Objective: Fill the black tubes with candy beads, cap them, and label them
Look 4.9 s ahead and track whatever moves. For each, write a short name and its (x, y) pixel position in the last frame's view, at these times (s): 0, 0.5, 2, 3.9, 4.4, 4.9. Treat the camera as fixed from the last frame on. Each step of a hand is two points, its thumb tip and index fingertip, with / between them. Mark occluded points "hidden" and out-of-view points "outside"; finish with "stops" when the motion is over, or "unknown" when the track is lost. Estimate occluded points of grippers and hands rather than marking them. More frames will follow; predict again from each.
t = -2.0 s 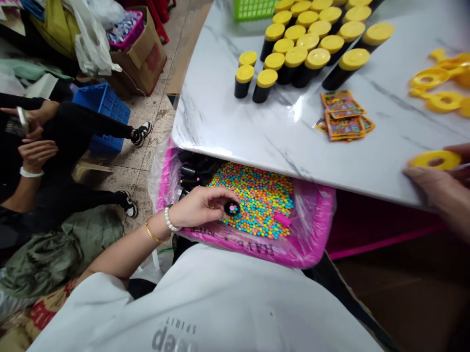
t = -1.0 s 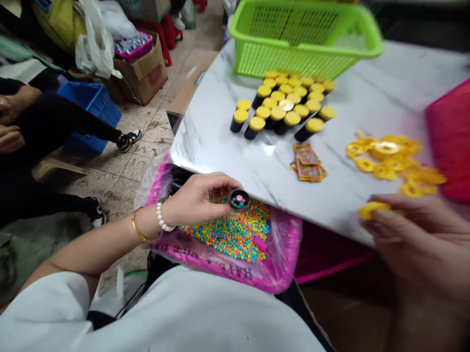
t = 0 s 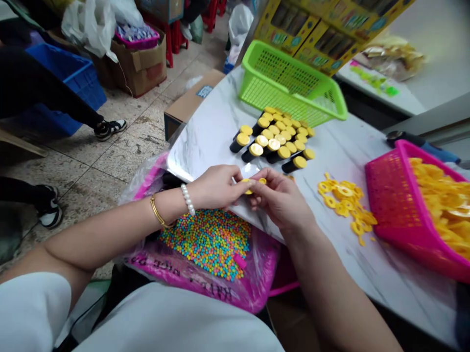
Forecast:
black tube: (238, 187) (240, 188) (239, 193) (260, 163) stops
yellow flip cap: (249, 186) (246, 186) (247, 190) (269, 157) stops
black tube: hidden hidden hidden (182, 220) (191, 236) (202, 239)
yellow flip cap: hidden hidden hidden (327, 207) (317, 221) (307, 234)
left hand: (253, 184)/(245, 192) (257, 202)/(249, 185) (249, 198)/(245, 190) (173, 240)/(182, 240) (188, 243)/(197, 232) (196, 243)/(205, 240)
right hand: (245, 182)/(254, 183) (246, 182)/(250, 182) (261, 176)/(247, 173) unknown

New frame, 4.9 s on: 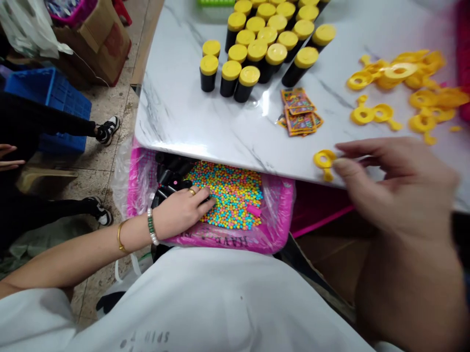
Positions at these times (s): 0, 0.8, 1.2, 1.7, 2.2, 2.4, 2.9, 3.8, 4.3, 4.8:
black tube: (203, 204) (220, 202) (231, 138) (226, 143) (229, 138) (228, 139) (229, 140) (231, 142) stops
yellow flip cap: (324, 159) (334, 158) (242, 135) (231, 136) (234, 131) (235, 133) (239, 138) (238, 135) (243, 135) (236, 134)
left hand: (201, 209)/(212, 203) (220, 211)/(231, 197) (234, 143)/(234, 131) (233, 147)/(235, 138) (237, 146)/(238, 139) (237, 146)/(238, 138) (238, 122)/(235, 144) (245, 147)/(239, 141) (243, 150)/(238, 143) (243, 135)/(243, 150)
right hand: (331, 159)/(340, 145) (336, 160)/(331, 157) (243, 134)/(238, 122) (228, 126)/(236, 128) (233, 123)/(239, 124) (233, 124)/(238, 124) (232, 125)/(243, 125) (231, 125)/(244, 128) (237, 124)/(249, 128) (235, 127)/(247, 130)

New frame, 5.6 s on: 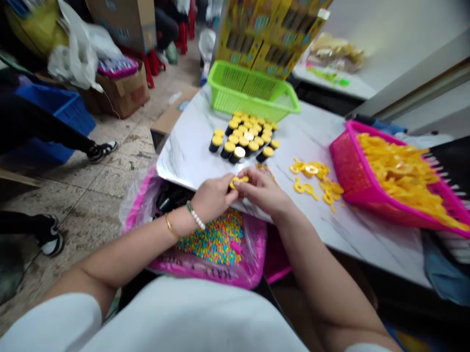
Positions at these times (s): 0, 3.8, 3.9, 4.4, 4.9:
black tube: (230, 189) (209, 163) stops
yellow flip cap: (236, 182) (213, 156) stops
black tube: hidden (223, 218) (231, 198) (224, 184) (226, 185)
yellow flip cap: hidden hidden (280, 196) (232, 181) (233, 180)
left hand: (235, 191)/(237, 187) (225, 228)/(233, 214) (231, 208)/(238, 194) (228, 191)/(229, 184) (229, 190)/(228, 185)

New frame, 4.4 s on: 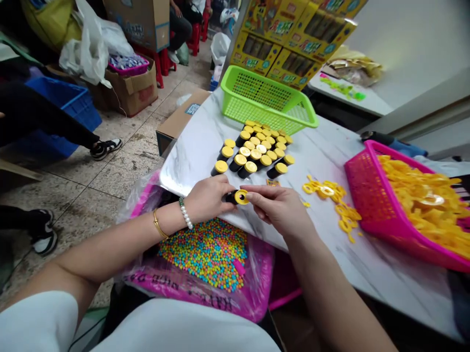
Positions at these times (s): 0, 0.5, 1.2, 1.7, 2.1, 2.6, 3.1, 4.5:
black tube: (231, 198) (234, 198) (233, 199) hidden hidden hidden (233, 197) (240, 207)
yellow flip cap: (241, 197) (243, 195) (240, 197) (243, 200) (241, 199) (243, 198) (242, 198) (245, 205)
left hand: (236, 206)/(236, 197) (236, 205)/(235, 198) (238, 207)/(235, 200) (243, 190)/(241, 199) (244, 192)/(244, 201) (248, 192)/(244, 201) (245, 206)/(241, 197) (241, 212)/(235, 207)
right hand: (244, 192)/(239, 191) (246, 199)/(248, 195) (240, 194)/(242, 190) (238, 193)/(245, 194) (241, 191)/(246, 192) (241, 192)/(247, 193) (257, 194)/(253, 189) (239, 210)/(240, 198)

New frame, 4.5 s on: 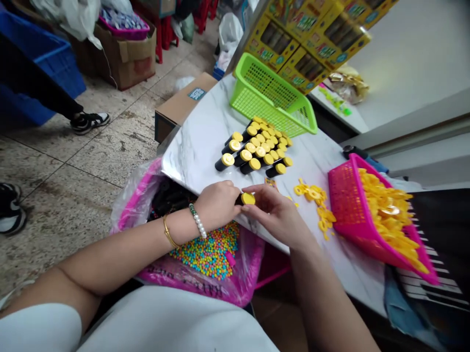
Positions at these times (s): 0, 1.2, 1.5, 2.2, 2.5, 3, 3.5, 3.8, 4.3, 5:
black tube: (239, 199) (241, 174) stops
yellow flip cap: (248, 198) (249, 169) stops
black tube: hidden hidden (194, 230) (208, 238) (224, 234) (216, 239) (233, 194) (231, 196) hidden hidden
yellow flip cap: hidden (297, 211) (278, 217) (277, 225) (277, 230) (289, 230) (244, 195) (241, 194) (248, 195) (240, 194)
left hand: (243, 204)/(236, 200) (198, 218)/(198, 213) (189, 230)/(188, 226) (204, 245)/(215, 236) (219, 237)/(229, 233) (214, 242)/(223, 238) (235, 198)/(237, 191) (235, 200)/(230, 196) (248, 193)/(242, 209) (249, 186)/(245, 196)
right hand: (245, 202)/(245, 191) (300, 226)/(302, 217) (279, 235)/(291, 221) (269, 240)/(279, 225) (274, 234)/(280, 229) (282, 234)/(297, 216) (243, 198)/(242, 184) (239, 199)/(237, 184) (238, 199)/(239, 185) (247, 194)/(244, 193)

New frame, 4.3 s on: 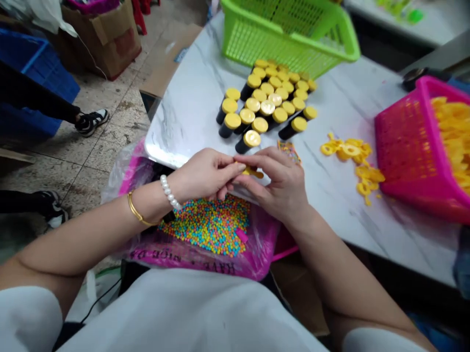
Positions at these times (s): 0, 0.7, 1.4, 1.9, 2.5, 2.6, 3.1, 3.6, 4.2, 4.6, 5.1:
black tube: hidden hidden (235, 178) (239, 183) (236, 181) (238, 176) (237, 181) (236, 183) (233, 186) stops
yellow flip cap: (248, 171) (240, 172) (245, 175) (247, 177) (244, 178) (246, 171) (241, 182) (247, 182) (244, 182) (240, 181) (240, 182)
left hand: (246, 170)/(241, 189) (247, 160)/(246, 173) (242, 186)/(236, 184) (249, 189)/(236, 177) (248, 187)/(239, 183) (248, 186)/(237, 181) (241, 185)/(234, 181) (243, 191)/(238, 176) (240, 195)/(240, 185) (232, 191)/(254, 179) (236, 191)/(243, 188)
right hand: (234, 179)/(233, 162) (242, 170)/(241, 170) (246, 169)/(245, 168) (237, 179)/(244, 176) (241, 177)/(251, 180) (243, 178)/(252, 181) (228, 178)/(247, 180) (239, 188)/(245, 181) (233, 194)/(241, 188) (259, 173)/(249, 171) (246, 178)/(251, 177)

